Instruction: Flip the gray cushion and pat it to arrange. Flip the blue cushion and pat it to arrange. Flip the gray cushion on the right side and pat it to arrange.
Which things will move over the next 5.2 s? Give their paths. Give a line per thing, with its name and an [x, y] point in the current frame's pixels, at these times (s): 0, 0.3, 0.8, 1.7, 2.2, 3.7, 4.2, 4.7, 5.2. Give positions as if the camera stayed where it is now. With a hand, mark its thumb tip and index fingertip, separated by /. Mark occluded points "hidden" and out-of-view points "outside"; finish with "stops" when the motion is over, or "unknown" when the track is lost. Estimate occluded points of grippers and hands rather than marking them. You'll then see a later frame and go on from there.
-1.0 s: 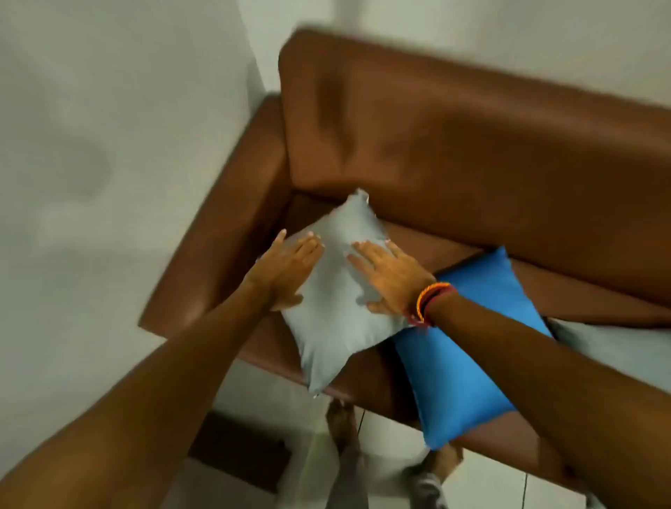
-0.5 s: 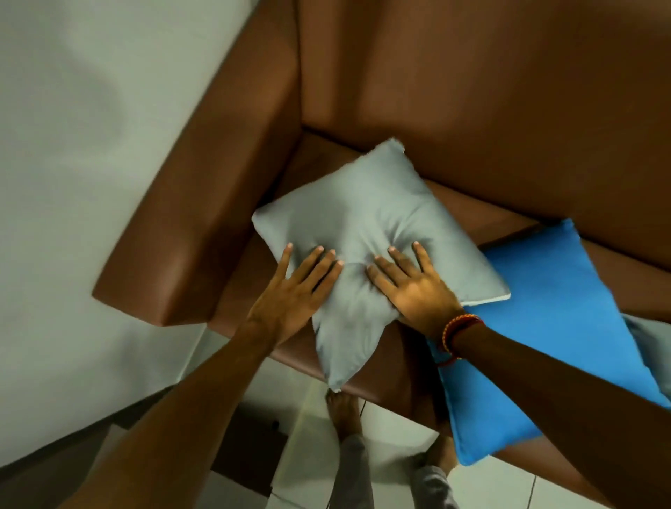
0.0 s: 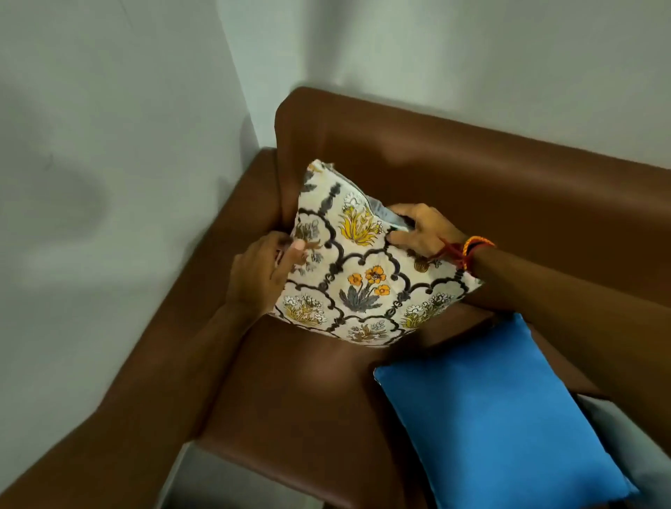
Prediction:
gray and cream floral cushion: [362, 273] [364, 258] [367, 238] [344, 239] stops
blue cushion with fan-patterned side: [503, 430] [503, 430] [503, 430] [497, 433] [537, 409] [524, 293] [514, 287] stops
gray and cream floral cushion: [634, 446] [634, 446] [634, 446] [634, 446] [634, 446] [634, 446] outside outside outside
left hand: [299, 242]/[294, 244] [341, 272]/[306, 222] [347, 240]/[311, 213] [451, 455]/[464, 442] [520, 423]/[502, 364] outside outside outside outside
right hand: [389, 237]/[388, 232] [379, 274]/[409, 215] [393, 267]/[424, 226] [539, 480]/[543, 418] [609, 481]/[603, 414] outside outside outside outside

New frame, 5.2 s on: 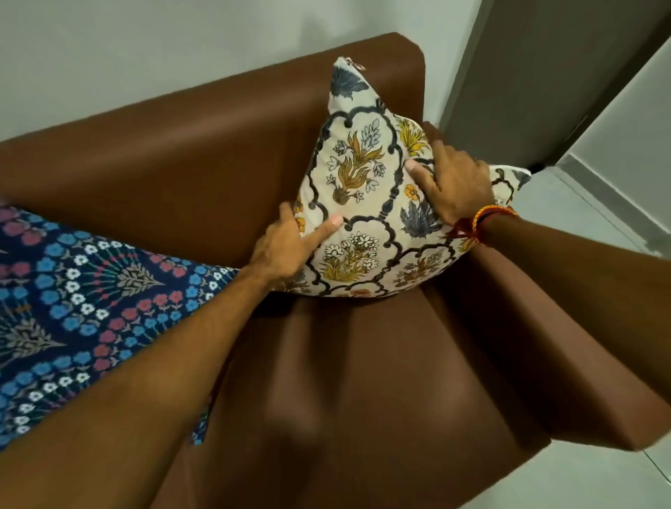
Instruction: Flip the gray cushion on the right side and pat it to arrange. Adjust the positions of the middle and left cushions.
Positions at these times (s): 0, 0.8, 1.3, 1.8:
blue cushion with fan-patterned side: [73, 320] [73, 320] [73, 320] [113, 326]
gray and cream floral cushion: [386, 205] [365, 224] [343, 233] [241, 282]
left hand: [339, 215]/[293, 200] [356, 203]/[329, 158] [240, 231]/[218, 188] outside
right hand: [409, 159]/[429, 152] [369, 172]/[372, 125] [294, 208]/[307, 156] [48, 306]/[42, 250]

